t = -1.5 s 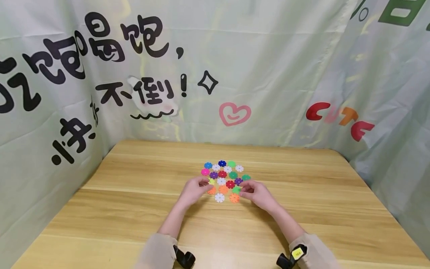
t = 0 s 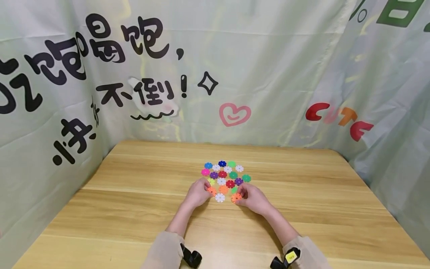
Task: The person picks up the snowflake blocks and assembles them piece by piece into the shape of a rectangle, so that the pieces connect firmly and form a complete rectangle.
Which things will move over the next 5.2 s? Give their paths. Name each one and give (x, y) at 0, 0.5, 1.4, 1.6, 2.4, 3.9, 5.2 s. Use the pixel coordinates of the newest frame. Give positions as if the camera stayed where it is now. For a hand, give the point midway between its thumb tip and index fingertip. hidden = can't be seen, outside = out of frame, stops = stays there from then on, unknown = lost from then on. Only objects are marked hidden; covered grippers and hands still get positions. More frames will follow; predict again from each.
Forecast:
orange snowflake block: (212, 191) (212, 191) (220, 187) (221, 188) (221, 190) (222, 189) (209, 183)
orange snowflake block: (236, 198) (237, 197) (230, 187) (230, 187) (228, 189) (229, 188) (217, 182)
left hand: (214, 193) (215, 191) (223, 187) (224, 187) (224, 190) (226, 189) (222, 183)
right hand: (240, 199) (241, 198) (234, 188) (234, 187) (233, 190) (235, 190) (241, 184)

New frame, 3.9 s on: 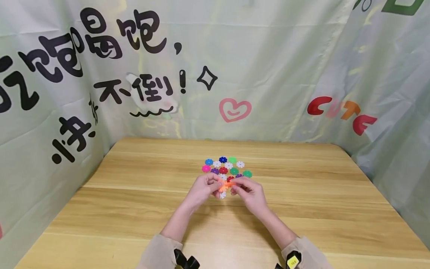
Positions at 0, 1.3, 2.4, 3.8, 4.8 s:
orange snowflake block: (222, 186) (209, 180) stops
orange snowflake block: (229, 185) (217, 179) stops
light green snowflake block: (236, 187) (236, 187) (237, 188) (230, 179) (229, 180)
right hand: (235, 187) (242, 181) (240, 190) (233, 180) (232, 181)

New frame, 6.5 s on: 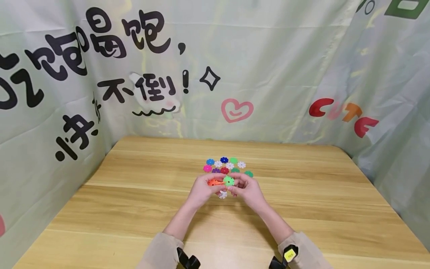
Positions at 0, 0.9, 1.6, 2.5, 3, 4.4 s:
orange snowflake block: (213, 182) (206, 178) (207, 179) (204, 178) (206, 180) (211, 182)
orange snowflake block: (220, 183) (214, 178) (215, 179) (212, 177) (215, 179) (219, 180)
light green snowflake block: (228, 182) (222, 178) (223, 178) (220, 178) (223, 180) (228, 182)
white snowflake block: (222, 194) (222, 194) (222, 194) (234, 196) (238, 183) (235, 182)
orange snowflake block: (226, 187) (226, 187) hidden (231, 190) stops
left hand: (229, 183) (222, 177) (222, 178) (220, 177) (223, 180) (228, 182)
right hand: (231, 182) (237, 181) (225, 195) (236, 197) (242, 183) (239, 183)

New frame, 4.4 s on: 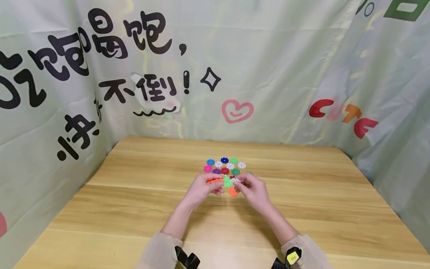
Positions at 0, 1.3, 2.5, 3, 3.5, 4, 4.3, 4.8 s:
light green snowflake block: (228, 182) (224, 184) (220, 183) stops
orange snowflake block: (233, 192) (233, 192) (234, 192) (236, 191) (239, 183) (239, 178) (238, 180) (236, 183)
right hand: (239, 183) (236, 184) (235, 193) (237, 191) (242, 184) (242, 179) (241, 179) (238, 181)

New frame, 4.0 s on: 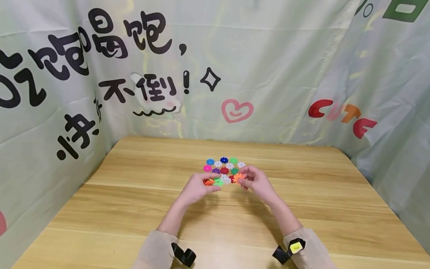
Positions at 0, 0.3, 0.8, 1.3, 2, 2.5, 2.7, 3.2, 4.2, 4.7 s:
left hand: (224, 183) (225, 183) (226, 183) (226, 185) (227, 186) (230, 190) (231, 189) (231, 189) (228, 187) (226, 187)
right hand: (242, 178) (240, 179) (238, 181) (237, 183) (236, 183) (236, 183) (236, 183) (236, 182) (243, 176) (255, 173)

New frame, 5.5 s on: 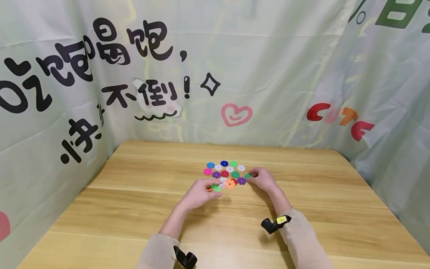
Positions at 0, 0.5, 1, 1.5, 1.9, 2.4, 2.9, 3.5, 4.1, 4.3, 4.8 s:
dark green snowflake block: (249, 176) (253, 177) (252, 177) (247, 177) (241, 178) stops
right hand: (252, 177) (256, 176) (256, 176) (251, 177) (246, 178) (245, 180) stops

